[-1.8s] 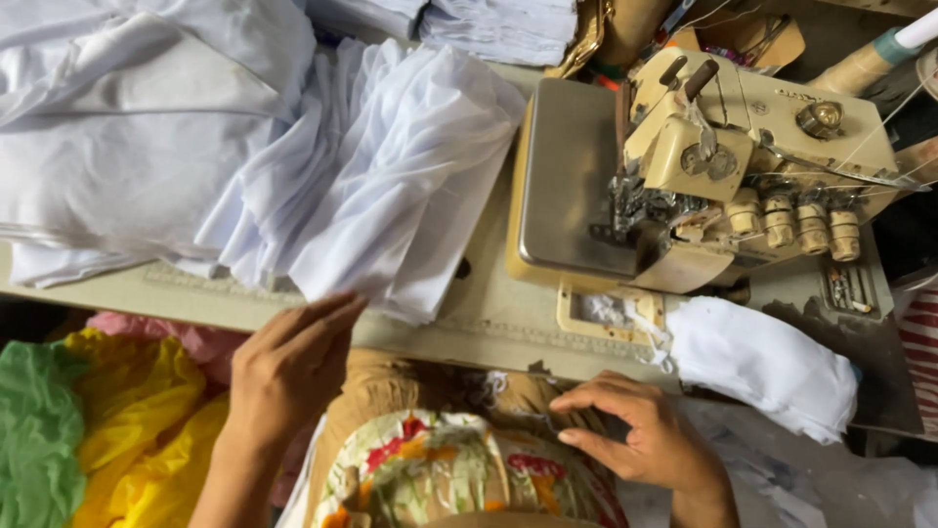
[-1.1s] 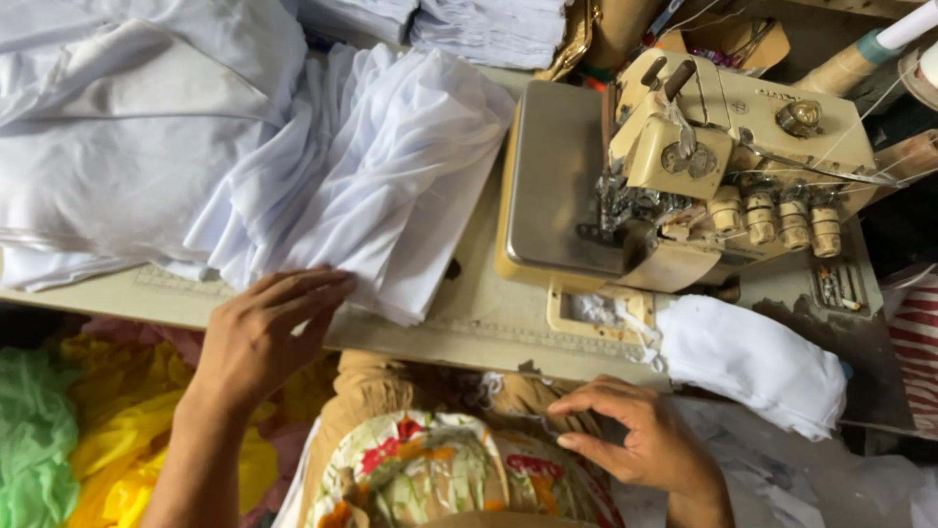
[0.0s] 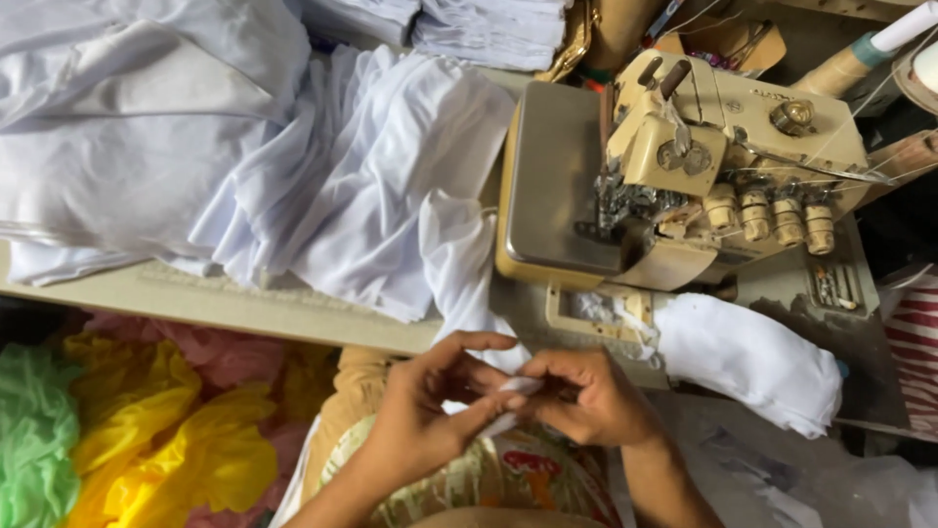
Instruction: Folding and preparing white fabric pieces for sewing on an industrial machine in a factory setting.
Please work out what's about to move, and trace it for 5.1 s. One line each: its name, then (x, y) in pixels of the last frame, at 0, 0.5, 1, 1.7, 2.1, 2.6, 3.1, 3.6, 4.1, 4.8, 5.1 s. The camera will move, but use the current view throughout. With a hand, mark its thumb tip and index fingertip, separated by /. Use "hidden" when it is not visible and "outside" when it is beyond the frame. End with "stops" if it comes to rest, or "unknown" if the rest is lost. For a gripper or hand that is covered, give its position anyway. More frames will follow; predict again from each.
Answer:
large white fabric piece: (462, 286) (463, 289) (470, 284) (474, 293) (490, 281) (493, 258) (478, 257) (495, 270) (445, 261) (467, 264) (467, 264)
left hand: (514, 405)/(509, 352) (485, 372)/(489, 378) (497, 388)/(478, 397) (476, 316)/(466, 319) (504, 372)/(480, 349) (500, 330)/(500, 316) (376, 174)/(368, 146) (548, 195)/(546, 159) (578, 235)/(587, 198) (675, 349)/(698, 344) (679, 345)/(689, 333)
right hand: (512, 402)/(513, 394) (506, 355)/(511, 314) (492, 404)/(513, 371) (521, 384)/(548, 280) (489, 304)/(505, 291) (509, 310)/(549, 300) (599, 320)/(627, 309) (526, 381)/(526, 386) (539, 396)/(541, 403) (779, 397)/(794, 380) (787, 402)/(797, 385)

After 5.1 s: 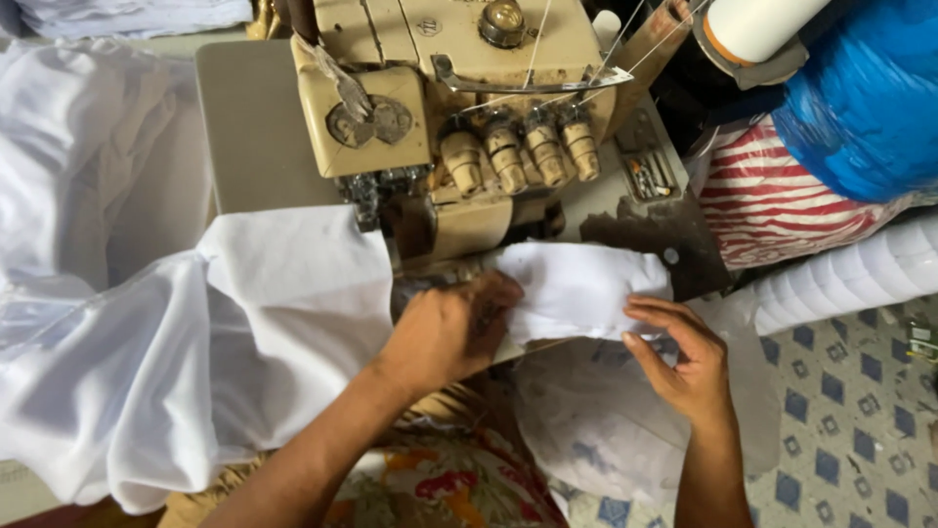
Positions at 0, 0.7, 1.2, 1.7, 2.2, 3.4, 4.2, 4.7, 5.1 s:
large white fabric piece: (198, 352) (198, 352) (198, 352) (198, 352) (198, 352) (198, 352) (168, 357) (174, 355) (206, 360)
white fabric cuff strip: (583, 289) (593, 277) (624, 293) (603, 289) (602, 292) (514, 341) (380, 360) (388, 348) (368, 335)
left hand: (505, 322)/(514, 302) (530, 267)/(579, 213) (541, 273)/(544, 268) (519, 304)/(542, 289) (514, 312)/(537, 285) (450, 323)/(467, 298) (356, 284)/(376, 238) (346, 337)/(376, 274) (356, 484)/(365, 445)
right hand: (624, 332)/(628, 312) (653, 280)/(665, 268) (719, 272)/(715, 259) (680, 287)/(685, 285) (709, 295)/(687, 287) (544, 386)/(547, 377) (383, 448)/(388, 430) (400, 433)/(437, 334) (431, 423)/(451, 399)

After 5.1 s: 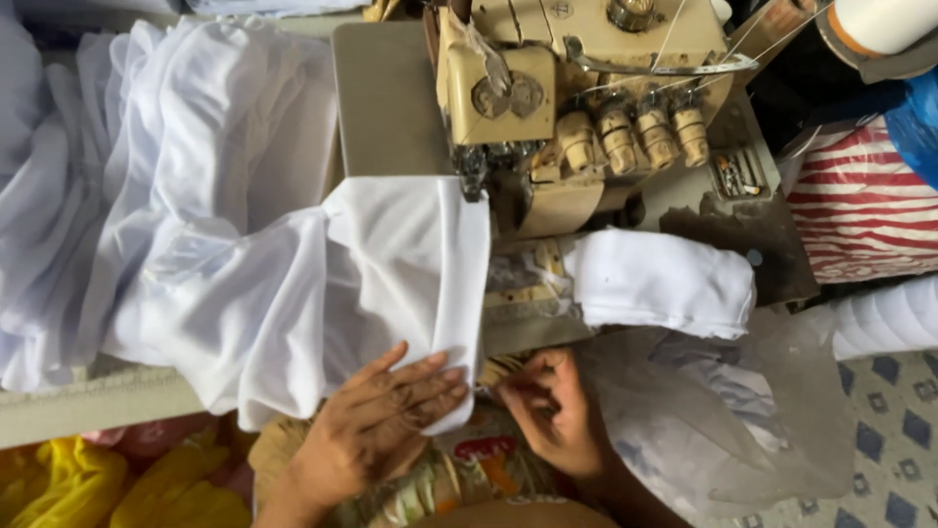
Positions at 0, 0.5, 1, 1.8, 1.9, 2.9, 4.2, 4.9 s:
large white fabric piece: (315, 301) (319, 290) (315, 285) (297, 279) (296, 275) (337, 225) (343, 288) (302, 307)
white fabric cuff strip: (462, 293) (466, 285) (474, 299) (468, 304) (474, 296) (425, 109) hidden hidden
left hand: (444, 424)/(457, 389) (465, 426)/(478, 405) (437, 397)/(459, 393) (460, 269)/(486, 240) (457, 288)/(491, 270) (421, 204)/(449, 197) (224, 337)/(209, 336) (208, 366)/(202, 376)
right hand: (501, 387)/(522, 368) (497, 400)/(519, 395) (502, 404)/(478, 408) (486, 405)/(465, 405) (492, 399)/(471, 401) (476, 251)/(478, 225) (469, 356)/(466, 341) (244, 375)/(174, 326)

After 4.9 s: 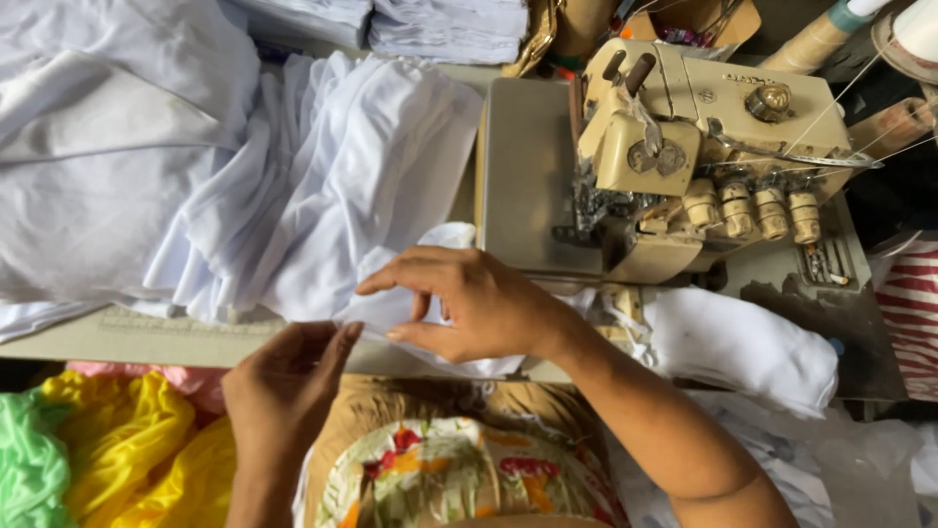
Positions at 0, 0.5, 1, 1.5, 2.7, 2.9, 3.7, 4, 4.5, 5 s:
large white fabric piece: (418, 301) (425, 298) (435, 232) (399, 291) stops
white fabric cuff strip: (740, 346) (740, 346) (740, 346) (740, 346) (740, 346) (760, 338) (749, 354) (746, 348) (713, 359) (555, 317)
left hand: (353, 331)/(343, 339) (428, 360)/(397, 332) (422, 115)/(395, 67) (527, 267)/(537, 240) (680, 322)/(705, 308) (711, 308)/(723, 310) (693, 328)/(696, 324) (692, 328)/(695, 311) (679, 303)/(692, 284) (591, 241)/(589, 208)
right hand: (394, 341)/(357, 289) (401, 184)/(396, 187) (584, 367)/(602, 334) (500, 456)/(494, 449) (742, 373)/(783, 348) (817, 359)/(825, 338) (830, 373)/(827, 382) (820, 370)/(829, 356) (728, 414)/(736, 398) (534, 389)/(541, 345)

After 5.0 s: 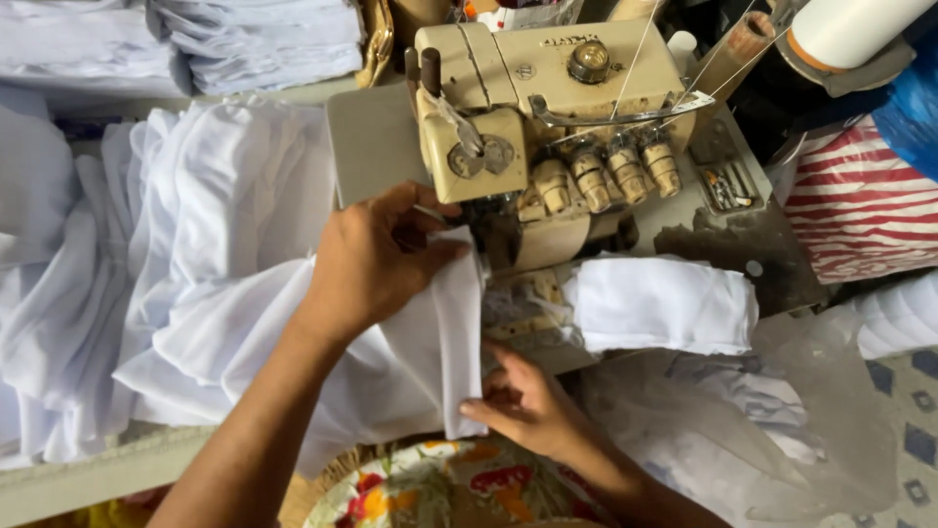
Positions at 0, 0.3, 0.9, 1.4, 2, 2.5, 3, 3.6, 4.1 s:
large white fabric piece: (300, 345) (299, 343) (305, 342) (321, 346) (321, 347) (322, 345) (315, 349) (310, 333) (309, 291)
white fabric cuff strip: (460, 334) (462, 338) (467, 360) (451, 338) (465, 344) (466, 346) (477, 373) (473, 342) (444, 241)
left hand: (461, 253)/(449, 220) (464, 242)/(433, 238) (471, 328)/(480, 258) (444, 458)/(460, 408) (475, 488)/(490, 463) (468, 495)/(482, 482) (464, 326)/(477, 303) (463, 350)/(485, 322) (434, 333)/(452, 332)
right hand: (464, 411)/(465, 359) (466, 422)/(465, 412) (481, 424)/(512, 335) (515, 405)/(526, 378) (513, 452)/(526, 425) (485, 467)/(481, 459) (490, 522)/(468, 497) (487, 442)/(474, 442) (472, 329)/(472, 323)

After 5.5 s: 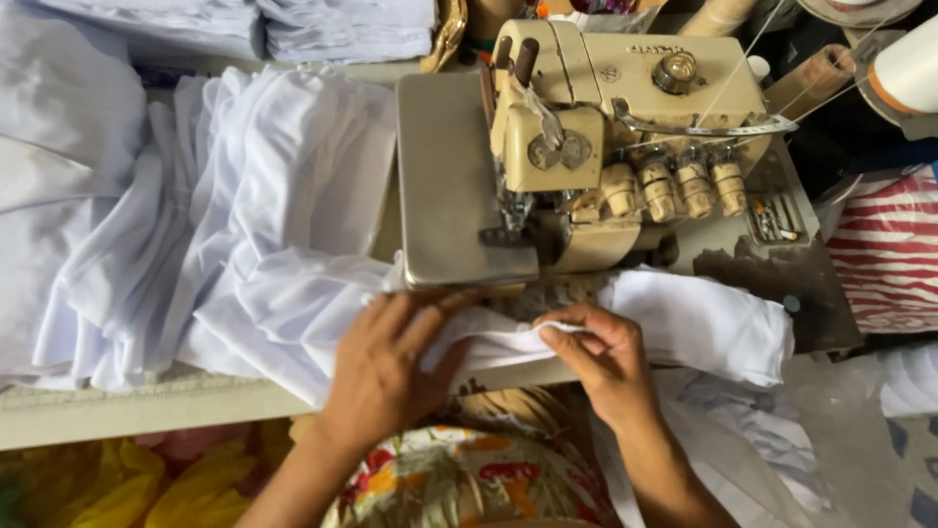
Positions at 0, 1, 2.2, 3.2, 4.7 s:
large white fabric piece: (359, 315) (501, 400) (488, 379) (479, 332) (491, 365)
left hand: (457, 331)/(461, 299) (390, 429)/(421, 406) (515, 334)/(511, 322) (476, 222)/(451, 220) outside
right hand: (547, 340)/(542, 329) (601, 338)/(595, 331) (538, 334)/(525, 319) (541, 237)/(545, 232) (538, 472)/(533, 461)

